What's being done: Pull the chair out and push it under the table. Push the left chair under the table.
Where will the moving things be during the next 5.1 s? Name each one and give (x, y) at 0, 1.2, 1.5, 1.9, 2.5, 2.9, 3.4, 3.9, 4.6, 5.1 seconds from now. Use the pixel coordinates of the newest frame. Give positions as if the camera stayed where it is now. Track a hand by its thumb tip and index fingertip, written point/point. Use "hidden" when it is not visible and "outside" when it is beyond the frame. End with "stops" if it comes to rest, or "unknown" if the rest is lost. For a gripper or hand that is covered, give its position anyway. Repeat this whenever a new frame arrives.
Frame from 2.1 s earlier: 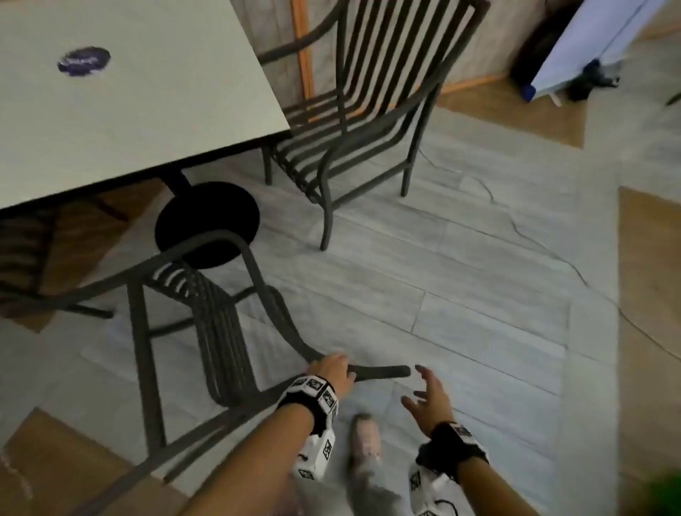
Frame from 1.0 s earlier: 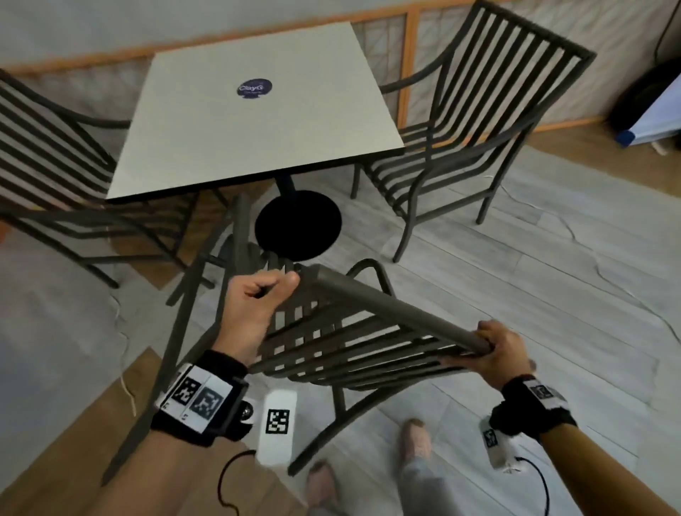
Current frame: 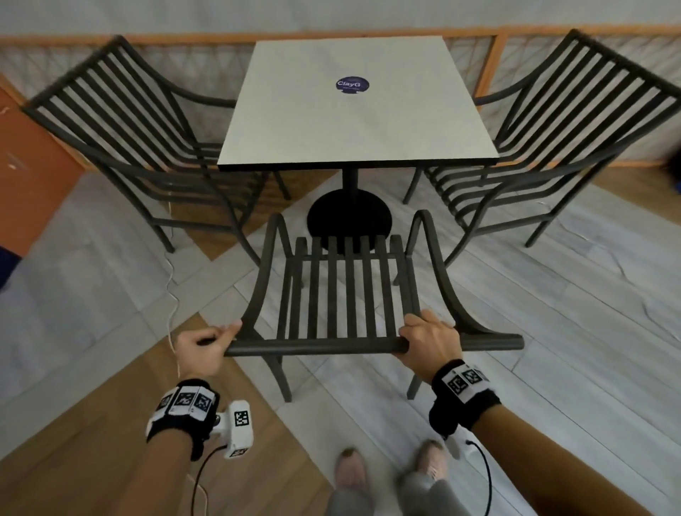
dark slatted metal armchair: (343, 309) (348, 239) (349, 231) (349, 235) (361, 250) stops
dark slatted metal armchair: (160, 160) (160, 160) (160, 160) (160, 160) (160, 160) (162, 153) (174, 158) (174, 157) (177, 155) (168, 140)
left hand: (238, 322)/(236, 337) (300, 242)/(285, 244) (303, 223)/(286, 227) (284, 234)/(281, 228) (140, 178)/(145, 174) (136, 180)/(147, 166) (134, 176)/(143, 168) (138, 175)/(149, 165) (140, 174)/(150, 168) (155, 160)/(161, 142)
right hand: (389, 348)/(405, 348) (393, 235)/(403, 237) (396, 220)/(400, 222) (352, 229)/(363, 221) (138, 164)/(146, 165) (181, 183)/(174, 169) (213, 178)/(216, 175) (217, 182)/(219, 183) (221, 180)/(223, 178) (182, 136)/(186, 130)

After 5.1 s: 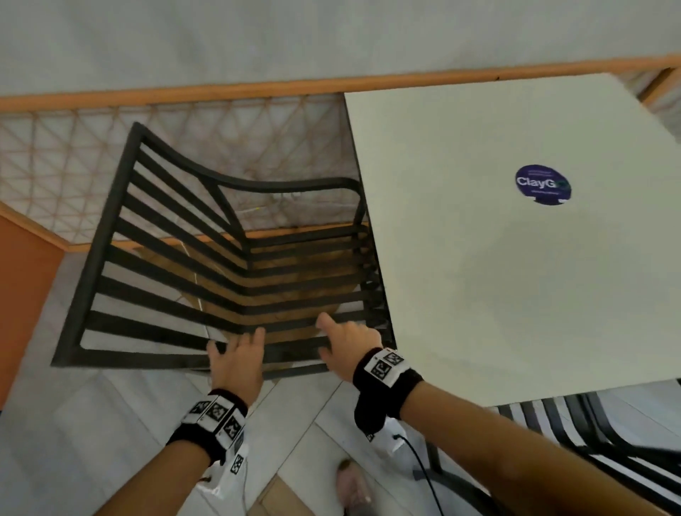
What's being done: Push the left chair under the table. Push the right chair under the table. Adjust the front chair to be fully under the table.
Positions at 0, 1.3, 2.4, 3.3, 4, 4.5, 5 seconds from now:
dark slatted metal armchair: (239, 282) hidden hidden hidden hidden (110, 243) (110, 243)
left hand: (258, 371)/(258, 329) outside outside outside outside outside outside
right hand: (321, 346)/(320, 324) outside outside outside outside outside outside

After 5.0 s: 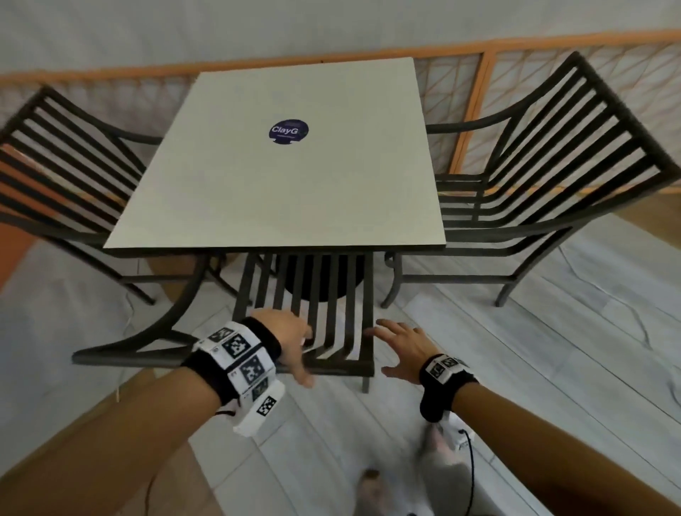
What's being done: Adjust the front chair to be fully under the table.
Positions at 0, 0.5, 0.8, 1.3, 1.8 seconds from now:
dark slatted metal armchair: (293, 309) (294, 320) (294, 324) (295, 318) (298, 320)
left hand: (315, 381)/(307, 334) (245, 368)/(247, 371) (255, 374)/(252, 374) (260, 367)/(253, 374) (287, 382)/(291, 371)
right hand: (383, 370)/(366, 330) (366, 364)/(361, 362) (372, 372)/(368, 369) (372, 366)/(368, 362) (377, 388)/(368, 372)

